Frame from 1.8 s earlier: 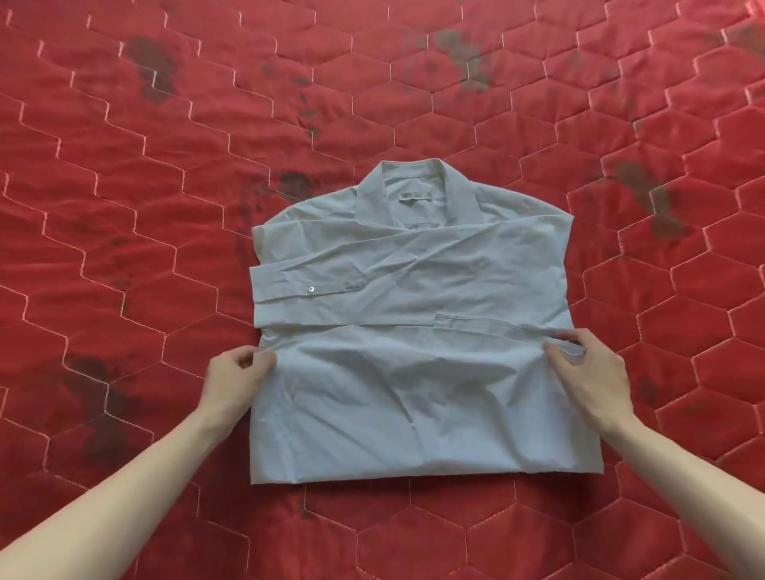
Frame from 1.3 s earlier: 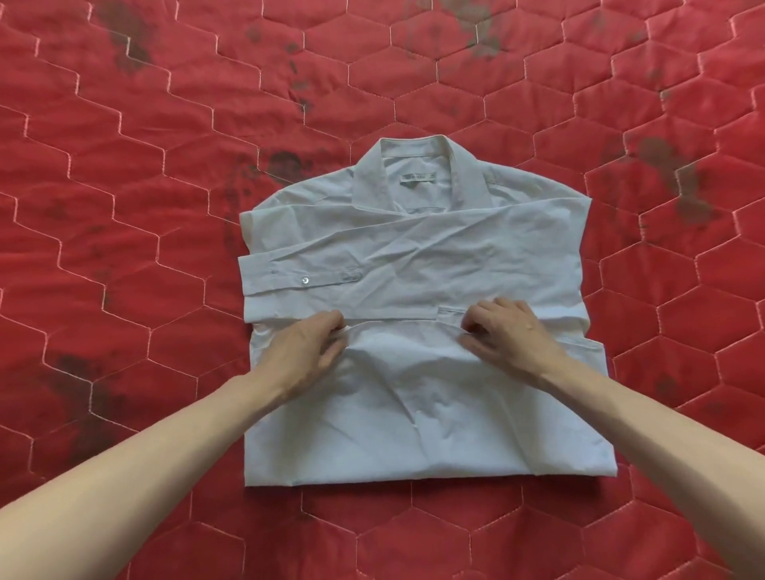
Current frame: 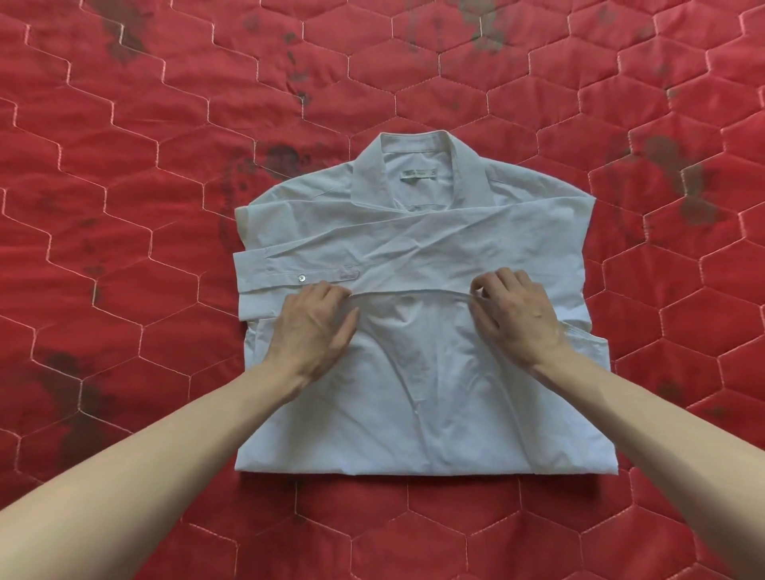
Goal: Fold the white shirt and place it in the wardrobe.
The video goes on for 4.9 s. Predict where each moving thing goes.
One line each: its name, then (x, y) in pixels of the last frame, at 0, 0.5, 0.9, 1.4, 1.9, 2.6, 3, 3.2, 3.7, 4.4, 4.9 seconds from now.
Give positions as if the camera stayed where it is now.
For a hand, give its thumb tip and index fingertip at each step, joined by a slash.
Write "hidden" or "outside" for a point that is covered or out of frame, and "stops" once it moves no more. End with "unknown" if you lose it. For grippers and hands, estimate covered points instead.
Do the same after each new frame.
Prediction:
white shirt: (421, 313) (418, 310) (408, 309) (416, 311) (414, 310) (417, 314) (418, 320) (414, 339) (426, 388) (426, 297) (415, 273)
left hand: (353, 312)/(346, 295) (339, 332)/(340, 302) (264, 329)/(259, 333) (323, 361)/(334, 330) (378, 371)/(382, 323) (319, 486)/(348, 412) (256, 467)/(311, 394) (239, 495)/(296, 411) (197, 514)/(242, 487) (211, 272)/(228, 271) (242, 201)/(241, 231)
right hand: (476, 302)/(480, 295) (507, 335)/(496, 308) (584, 341)/(579, 341) (527, 345)/(524, 308) (512, 351)/(512, 305) (527, 469)/(522, 400) (607, 456)/(560, 405) (621, 483)/(565, 437) (667, 522)/(645, 491) (662, 236)/(642, 252) (582, 183)/(581, 205)

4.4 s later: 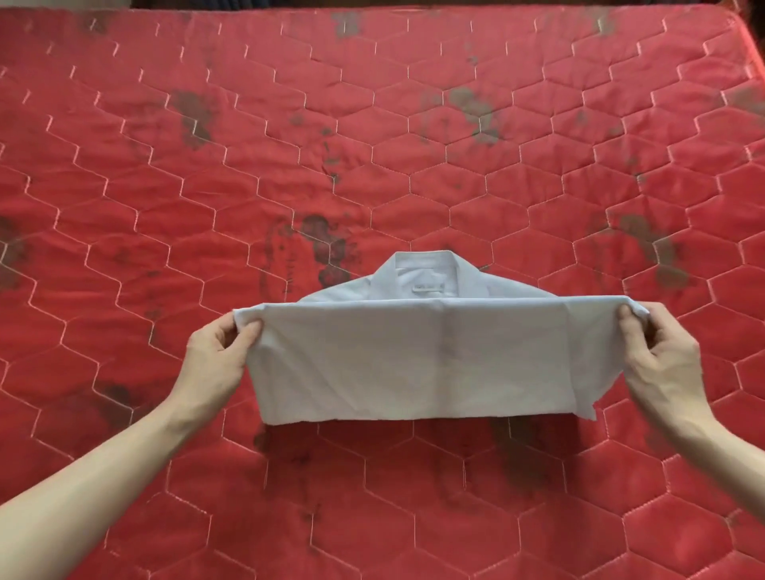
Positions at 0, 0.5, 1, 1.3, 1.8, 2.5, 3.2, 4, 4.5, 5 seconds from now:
white shirt: (433, 349) (423, 326) (419, 323) (418, 323) (416, 326) (416, 326) (421, 325) (422, 324) (428, 325) (382, 322)
left hand: (258, 323)/(272, 323) (281, 263)/(279, 288) (277, 263)/(284, 265) (400, 327)/(395, 301) (350, 323)/(336, 288) (337, 307)/(320, 272) (337, 288)/(326, 256) (324, 312)/(309, 282) (326, 338)/(312, 303) (404, 361)/(404, 326)
right hand: (622, 306)/(610, 318) (564, 254)/(566, 272) (568, 251)/(565, 255) (442, 325)/(436, 294) (575, 304)/(591, 278) (516, 287)/(530, 256) (554, 253)/(553, 256) (552, 300)/(579, 287) (537, 325)/(545, 327) (458, 310)/(474, 265)

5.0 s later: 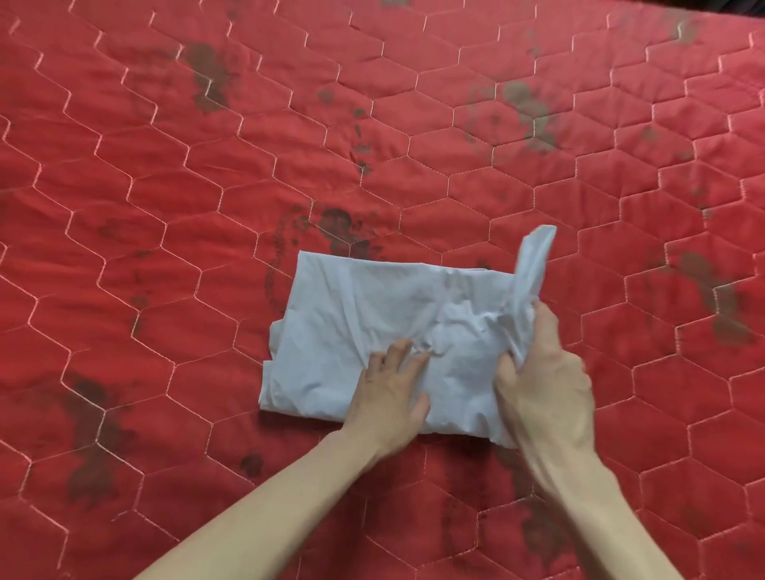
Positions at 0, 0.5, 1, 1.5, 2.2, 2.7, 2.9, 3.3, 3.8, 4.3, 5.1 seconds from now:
white shirt: (406, 347) (367, 330) (351, 338) (355, 337) (356, 340) (357, 373) (351, 405) (339, 552) hidden hidden hidden
left hand: (424, 392)/(427, 351) (299, 276)/(339, 300) (271, 334)/(268, 355) (321, 350)/(314, 311) (320, 331)/(264, 325) (317, 364)/(314, 362) (307, 385)/(304, 384) (223, 532)/(244, 496) unknown
right hand: (504, 352)/(529, 299) (306, 322)/(341, 271) (382, 332)/(392, 299) (380, 344)/(397, 306) (407, 336)/(438, 327) (398, 362)/(400, 357) (400, 393)/(393, 382) (454, 542)/(428, 475) unknown

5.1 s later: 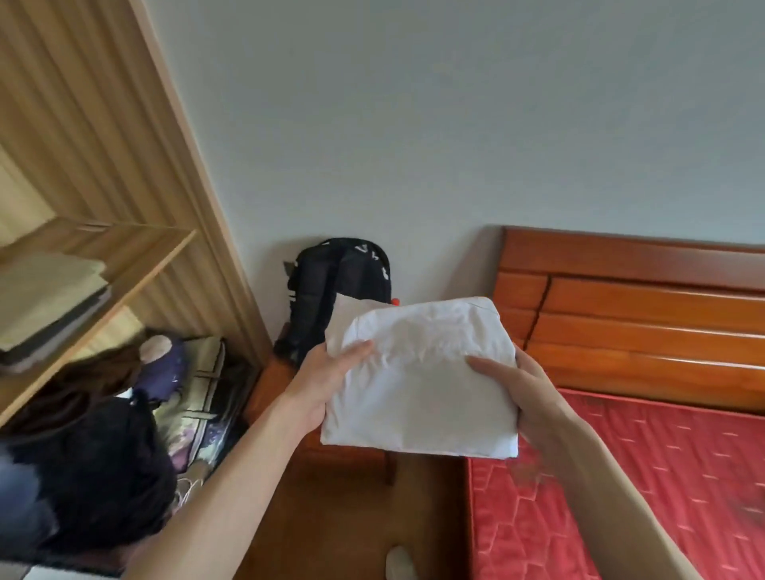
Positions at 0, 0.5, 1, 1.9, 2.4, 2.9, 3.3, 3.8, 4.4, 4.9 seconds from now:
white shirt: (421, 378) (309, 291) (168, 288) (10, 259) outside (5, 286) (17, 291) (8, 288) outside outside
left hand: (376, 343)/(372, 343) (260, 274)/(251, 278) (99, 295)/(87, 298) outside outside outside outside outside outside outside
right hand: (468, 358)/(472, 342) (338, 263)/(336, 250) (191, 256)/(185, 242) (31, 225)/(27, 217) outside (23, 262)/(32, 255) (36, 261)/(45, 241) (24, 263)/(15, 256) outside outside

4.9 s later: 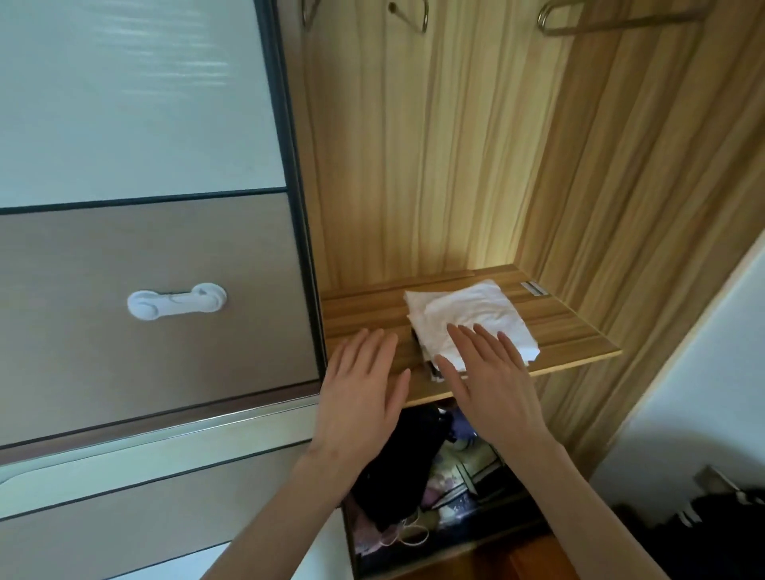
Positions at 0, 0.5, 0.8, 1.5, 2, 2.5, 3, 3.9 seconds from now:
sliding wardrobe door: (143, 311) (143, 311) (143, 311) outside (22, 324) (180, 309) (329, 284) (487, 262)
left hand: (402, 371)/(389, 340) (218, 455)/(206, 419) (77, 435)/(51, 394) (8, 324)/outside (126, 317)/(95, 265) (278, 303)/(265, 250) (349, 300)/(340, 251) (455, 289)/(454, 243)
right hand: (443, 357)/(457, 332) (298, 413)/(322, 376) (154, 411)/(196, 346) (62, 309)/(52, 248) (153, 297)/(153, 240) (309, 277)/(325, 221) (409, 268)/(432, 218) (496, 279)/(542, 217)

